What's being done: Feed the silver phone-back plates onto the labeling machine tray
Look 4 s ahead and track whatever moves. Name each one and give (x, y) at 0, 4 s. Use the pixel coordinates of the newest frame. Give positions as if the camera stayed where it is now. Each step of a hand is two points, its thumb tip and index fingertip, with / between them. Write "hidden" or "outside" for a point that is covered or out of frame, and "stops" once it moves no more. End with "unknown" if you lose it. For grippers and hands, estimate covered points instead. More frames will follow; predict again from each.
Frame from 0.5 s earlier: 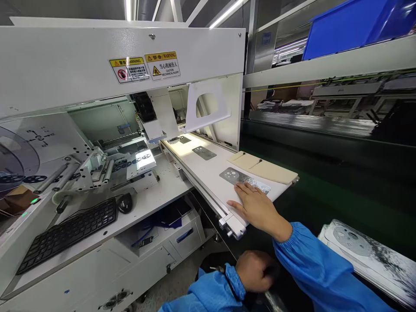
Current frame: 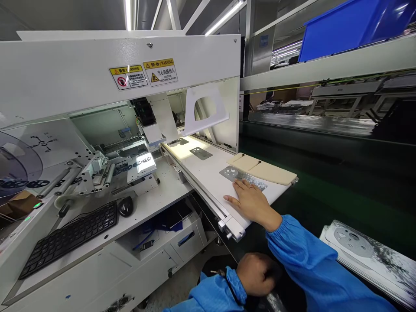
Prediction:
silver phone-back plate: (242, 179) (229, 170)
left hand: (274, 277)/(280, 276) (281, 272)/(281, 274)
right hand: (225, 195)/(234, 183) (316, 256)/(320, 264)

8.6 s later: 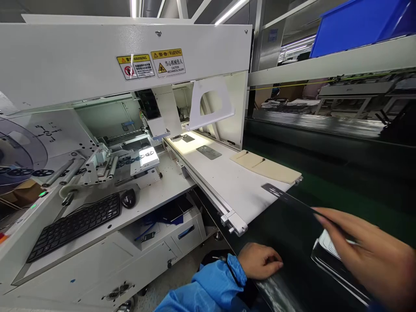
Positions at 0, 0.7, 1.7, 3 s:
silver phone-back plate: hidden (249, 182) (242, 173) (233, 168)

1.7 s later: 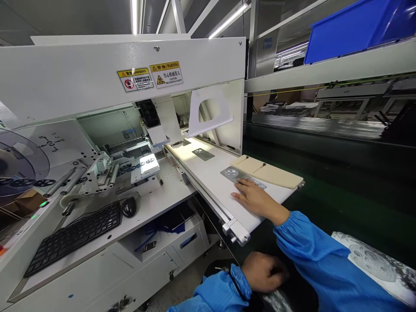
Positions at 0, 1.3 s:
silver phone-back plate: (242, 179) (233, 173)

